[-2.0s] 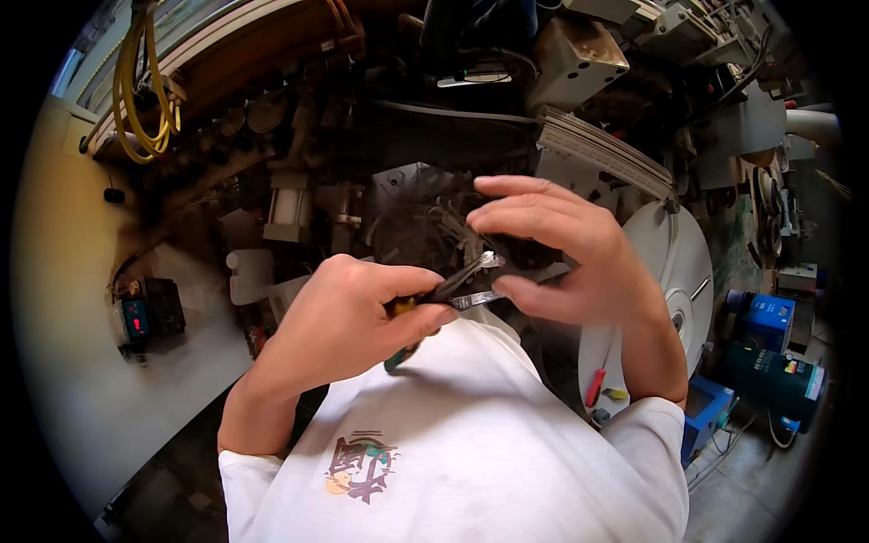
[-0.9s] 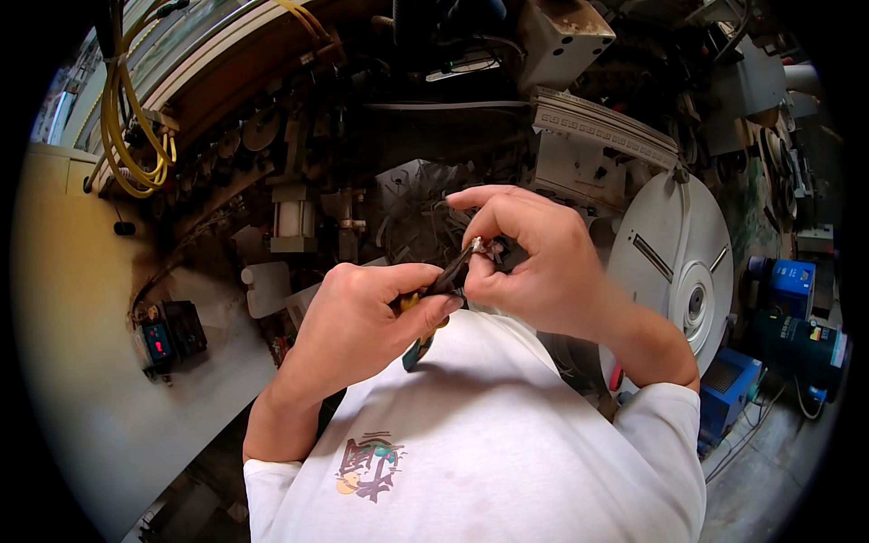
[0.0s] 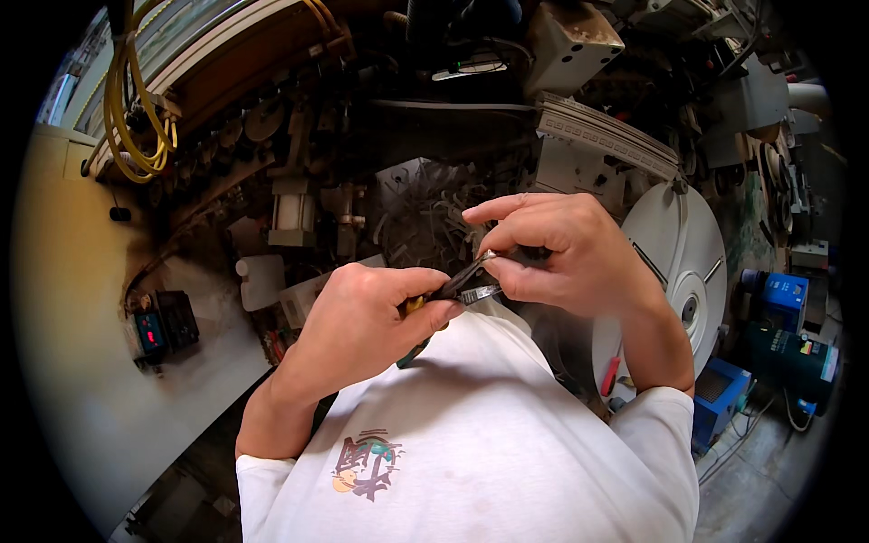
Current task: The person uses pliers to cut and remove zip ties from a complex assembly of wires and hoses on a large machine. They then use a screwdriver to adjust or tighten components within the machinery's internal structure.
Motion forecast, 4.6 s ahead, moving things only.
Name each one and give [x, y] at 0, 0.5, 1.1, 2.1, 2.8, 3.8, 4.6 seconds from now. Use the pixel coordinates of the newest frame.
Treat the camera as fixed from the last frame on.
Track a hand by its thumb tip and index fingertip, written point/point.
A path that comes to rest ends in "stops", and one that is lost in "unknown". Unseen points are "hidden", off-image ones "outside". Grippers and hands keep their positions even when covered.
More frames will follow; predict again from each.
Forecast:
pliers with green and yellow handles: [418, 304] [403, 299] [342, 292] [416, 186] [446, 160] [494, 89] [432, 96]
small white plastic scrap: [489, 254] [536, 184] hidden hidden hidden hidden hidden
left hand: [443, 310]/[443, 298] [417, 288]/[417, 282] [328, 263]/[342, 274] [405, 184]/[410, 197] [448, 161]/[455, 174] [525, 93]/[520, 105] [471, 92]/[472, 88]
right hand: [500, 264]/[499, 252] [538, 178]/[528, 183] [488, 241]/[490, 233] [435, 192]/[422, 192] [458, 174]/[448, 172] [508, 87]/[507, 89] [454, 90]/[452, 91]

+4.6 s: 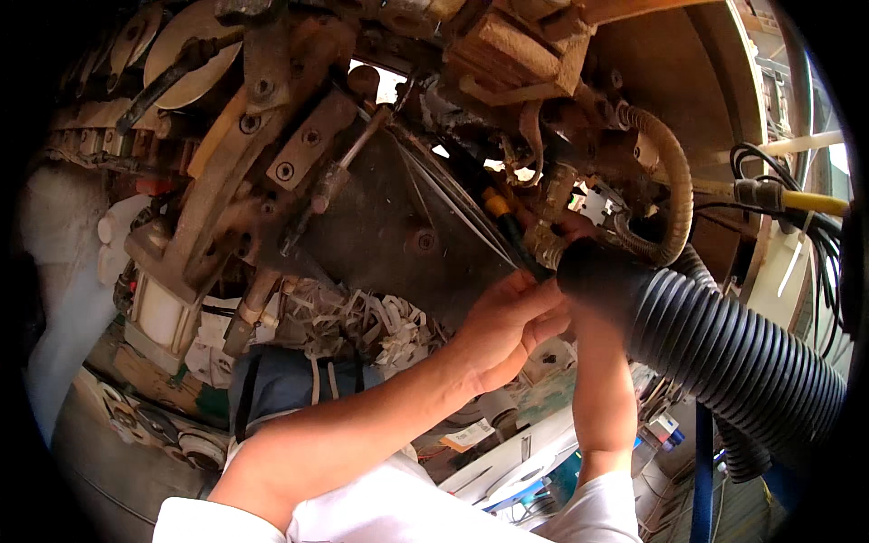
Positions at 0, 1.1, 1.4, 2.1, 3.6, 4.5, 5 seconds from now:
pliers with green and yellow handles: [498, 204] [499, 202] [500, 203] [503, 194] [501, 190] [497, 180] [503, 177]
left hand: [554, 287]/[559, 279] [550, 272]/[556, 277] [549, 280]/[555, 278] [554, 273]/[564, 271] [550, 275]/[558, 292] [538, 261]/[548, 267] [489, 312]/[499, 291]
right hand: [531, 227]/[523, 207] [519, 229]/[519, 207] [523, 233]/[522, 210] [524, 224]/[521, 194] [542, 251]/[552, 199] [534, 249]/[543, 189] [531, 237]/[538, 190]

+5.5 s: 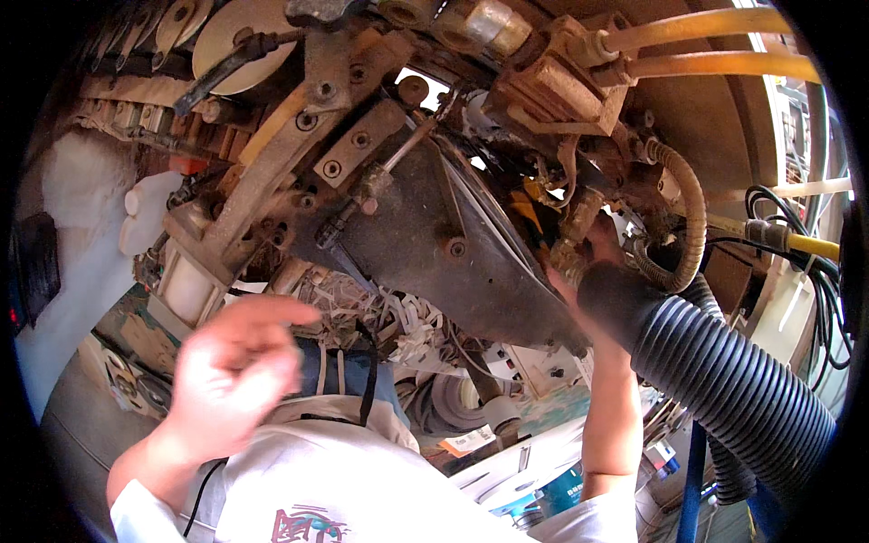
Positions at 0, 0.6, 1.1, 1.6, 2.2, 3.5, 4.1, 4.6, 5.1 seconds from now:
pliers with green and yellow handles: [531, 200] [522, 195] [519, 194] [520, 199] [525, 198] [425, 455] [400, 525] [403, 536] [448, 541]
small white plastic scrap: hidden hidden hidden hidden hidden [478, 400] outside outside outside
left hand: [289, 356]/[303, 317] [176, 277]/[165, 246] [175, 276]/[173, 254] [177, 272]/[176, 253] [177, 277]/[175, 259] [422, 481]/[412, 450] outside outside outside
right hand: [543, 263]/[570, 216] [538, 245]/[559, 206] [537, 246]/[559, 209] [533, 239]/[555, 205] [526, 231]/[550, 199] [435, 471]/[415, 469] outside/[421, 531] outside/[424, 534] outside

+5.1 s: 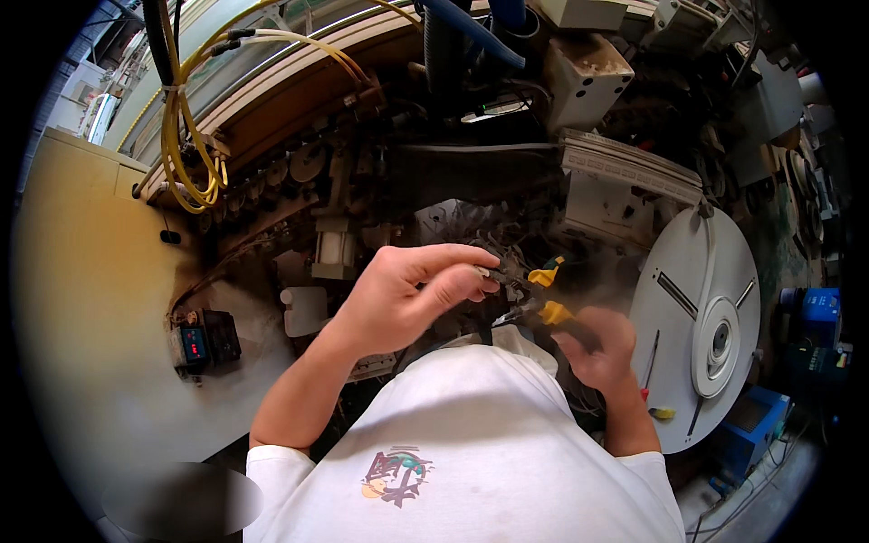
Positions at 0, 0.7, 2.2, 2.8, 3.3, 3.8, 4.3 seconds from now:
pliers with green and yellow handles: [549, 295] [550, 290] [534, 253] [518, 265] [514, 249] [524, 229] [555, 162]
small white plastic scrap: [482, 273] [499, 244] hidden hidden hidden hidden hidden
left hand: [482, 284]/[488, 258] [496, 253]/[502, 258] [485, 258]/[485, 259] [442, 287]/[444, 285] [489, 242]/[505, 259] [498, 226]/[503, 223] [355, 238]/[359, 237]
right hand: [552, 332]/[577, 322] [550, 327]/[573, 320] [544, 269]/[552, 271] [538, 283]/[543, 285] [538, 254]/[526, 273] [536, 239]/[523, 237] [565, 165]/[565, 164]

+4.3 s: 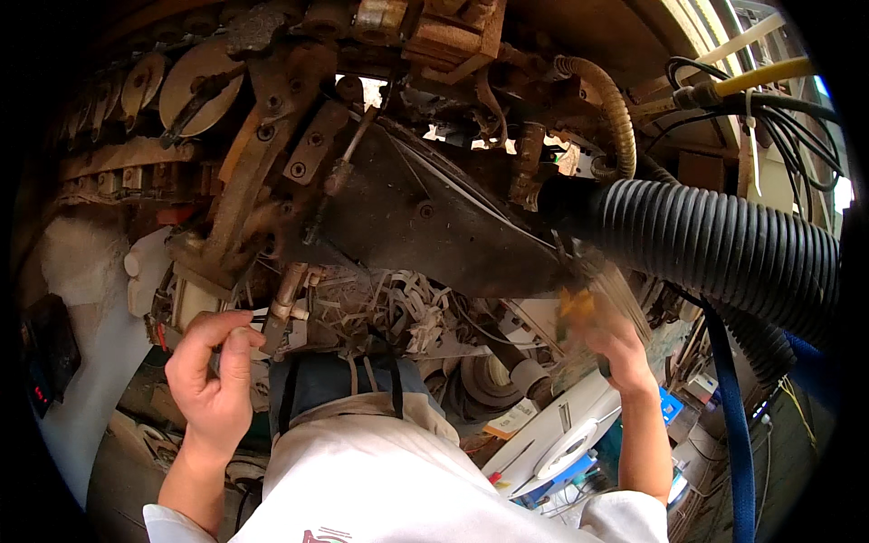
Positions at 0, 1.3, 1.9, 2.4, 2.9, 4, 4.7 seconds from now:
pliers with green and yellow handles: [576, 304] [494, 177] [483, 167] [476, 159] [478, 151] [493, 149] [497, 148]
left hand: [249, 332]/[254, 322] [553, 243]/[571, 260] [545, 234]/[564, 253] [539, 231]/[555, 251] [543, 225]/[543, 245] [462, 330]/[458, 324] [185, 316]/[159, 284]
right hand: [589, 337]/[580, 306] [540, 208]/[547, 189] [524, 205]/[530, 188] [516, 203]/[521, 188] [535, 209]/[535, 197] [540, 220]/[538, 197] [533, 212]/[530, 192]

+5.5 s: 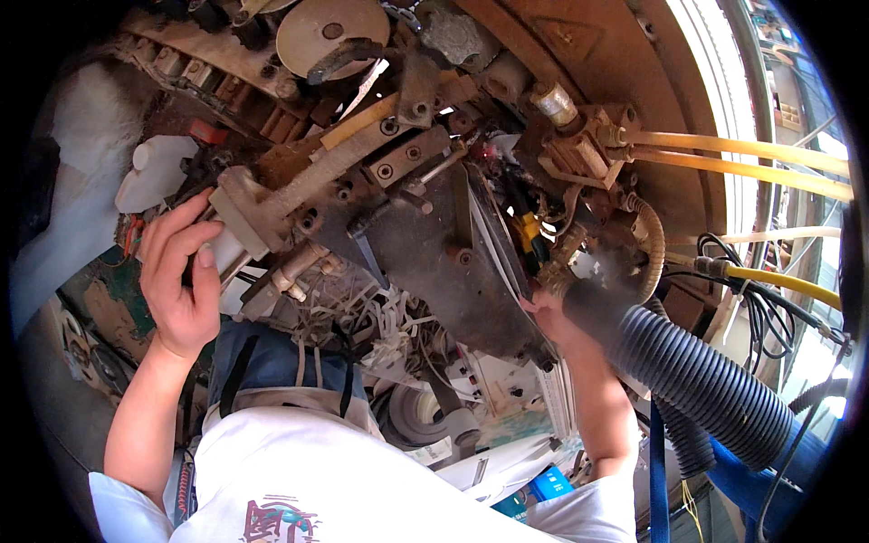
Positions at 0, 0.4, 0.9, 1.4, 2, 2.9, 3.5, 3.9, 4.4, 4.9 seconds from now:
pliers with green and yellow handles: [527, 227] [540, 259] [488, 417] [371, 484] [352, 536] outside outside outside outside [471, 508]
small white plastic scrap: hidden hidden [546, 353] [427, 440] [344, 516] outside outside outside outside hidden
left hand: [204, 248]/[209, 225] [204, 246]/[211, 224] [391, 445]/[401, 417] [373, 509]/[375, 483] outside outside outside outside outside [374, 464]/[370, 452]
right hand: [512, 305]/[513, 289] [548, 325]/[553, 305] [428, 449]/[465, 426] [381, 511]/[373, 488] outside/[341, 536] outside outside outside outside [454, 521]/[446, 512]

